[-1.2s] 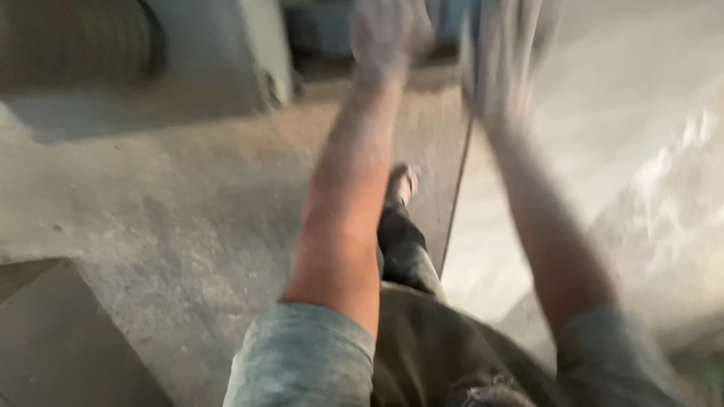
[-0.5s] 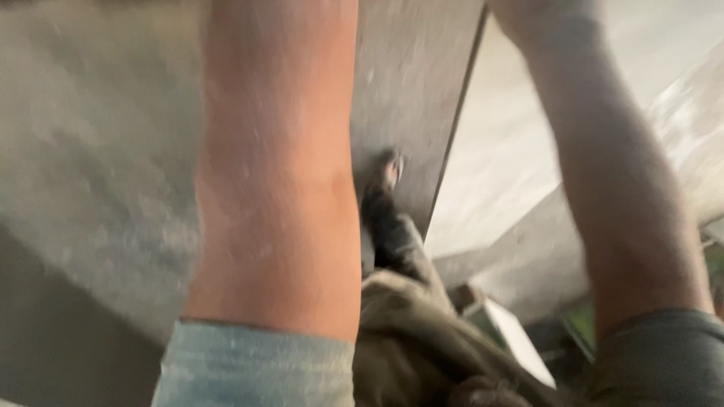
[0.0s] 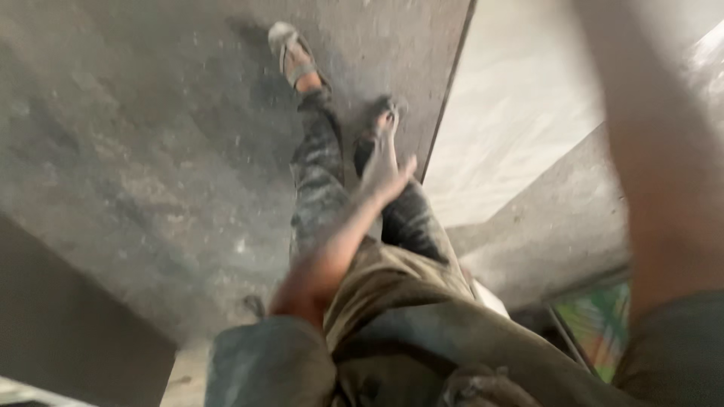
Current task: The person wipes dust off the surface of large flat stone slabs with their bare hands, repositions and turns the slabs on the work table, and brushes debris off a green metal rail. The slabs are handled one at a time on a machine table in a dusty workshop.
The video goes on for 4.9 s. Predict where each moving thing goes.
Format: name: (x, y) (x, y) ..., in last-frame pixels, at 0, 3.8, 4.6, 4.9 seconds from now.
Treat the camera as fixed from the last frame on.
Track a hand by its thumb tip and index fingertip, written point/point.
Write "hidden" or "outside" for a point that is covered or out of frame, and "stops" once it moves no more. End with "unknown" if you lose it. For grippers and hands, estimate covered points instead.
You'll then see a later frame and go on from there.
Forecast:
left hand: (412, 153)/(388, 110) outside outside outside
right hand: (489, 27)/outside outside outside outside

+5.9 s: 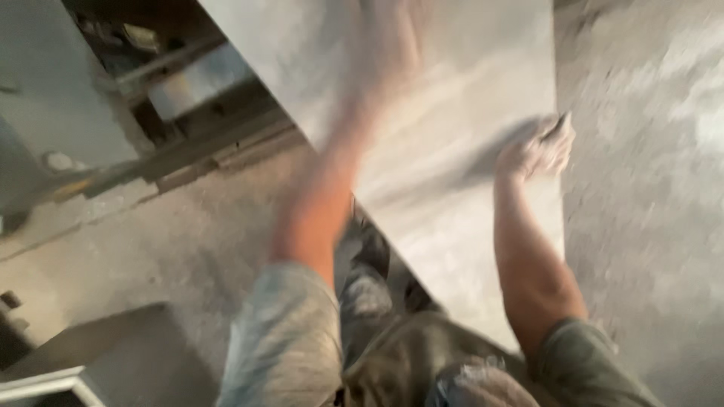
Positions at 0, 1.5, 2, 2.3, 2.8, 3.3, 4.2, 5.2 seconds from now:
small dark sandpaper piece: (552, 132) hidden hidden hidden hidden (544, 131) (258, 44) hidden
left hand: (412, 41)/outside (524, 45)/outside outside outside outside outside (271, 17)/outside (409, 183)/(397, 173)

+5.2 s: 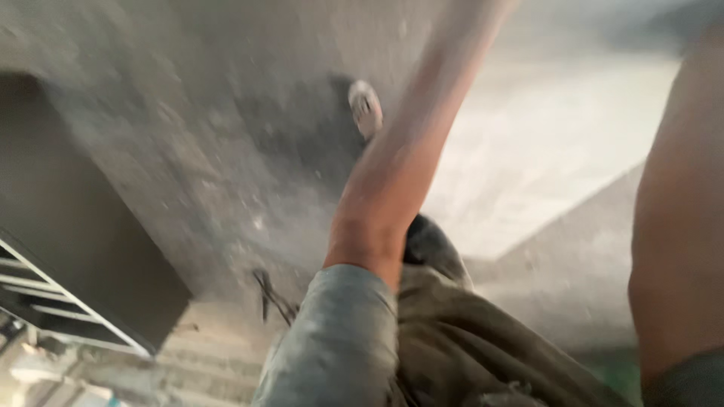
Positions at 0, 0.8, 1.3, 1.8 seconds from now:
small dark sandpaper piece: hidden hidden (537, 131) outside
left hand: (480, 20)/outside (413, 198)/(412, 186) (522, 149)/(514, 128) unknown

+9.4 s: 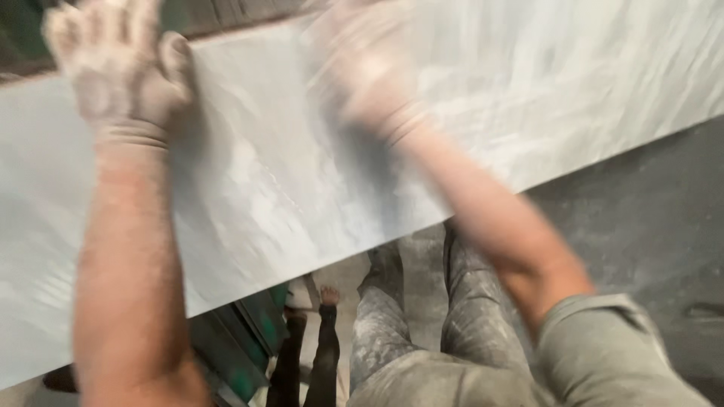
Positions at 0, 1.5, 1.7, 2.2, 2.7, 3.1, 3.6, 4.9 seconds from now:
right hand: (362, 76)/(364, 23) (49, 109)/outside (73, 57)/outside outside (121, 95)/(66, 40) (402, 46)/outside (501, 26)/outside unknown

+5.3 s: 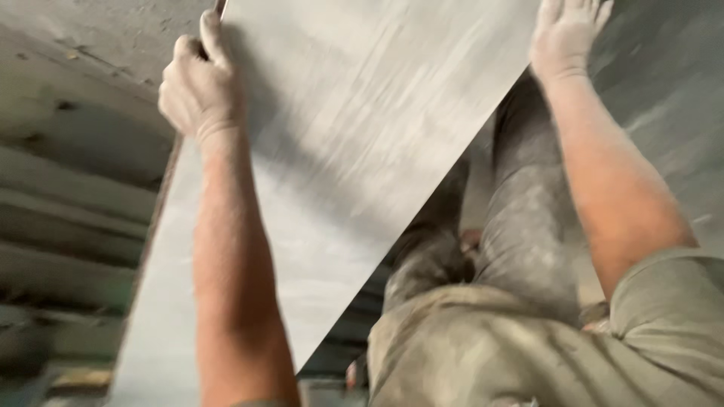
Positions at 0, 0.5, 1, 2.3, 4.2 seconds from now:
left hand: outside/(206, 30) outside/(216, 45) outside/(205, 38) (212, 15)/(228, 48) (206, 40)/(214, 45)
right hand: (516, 61)/(542, 21) (496, 72)/(523, 36) unknown

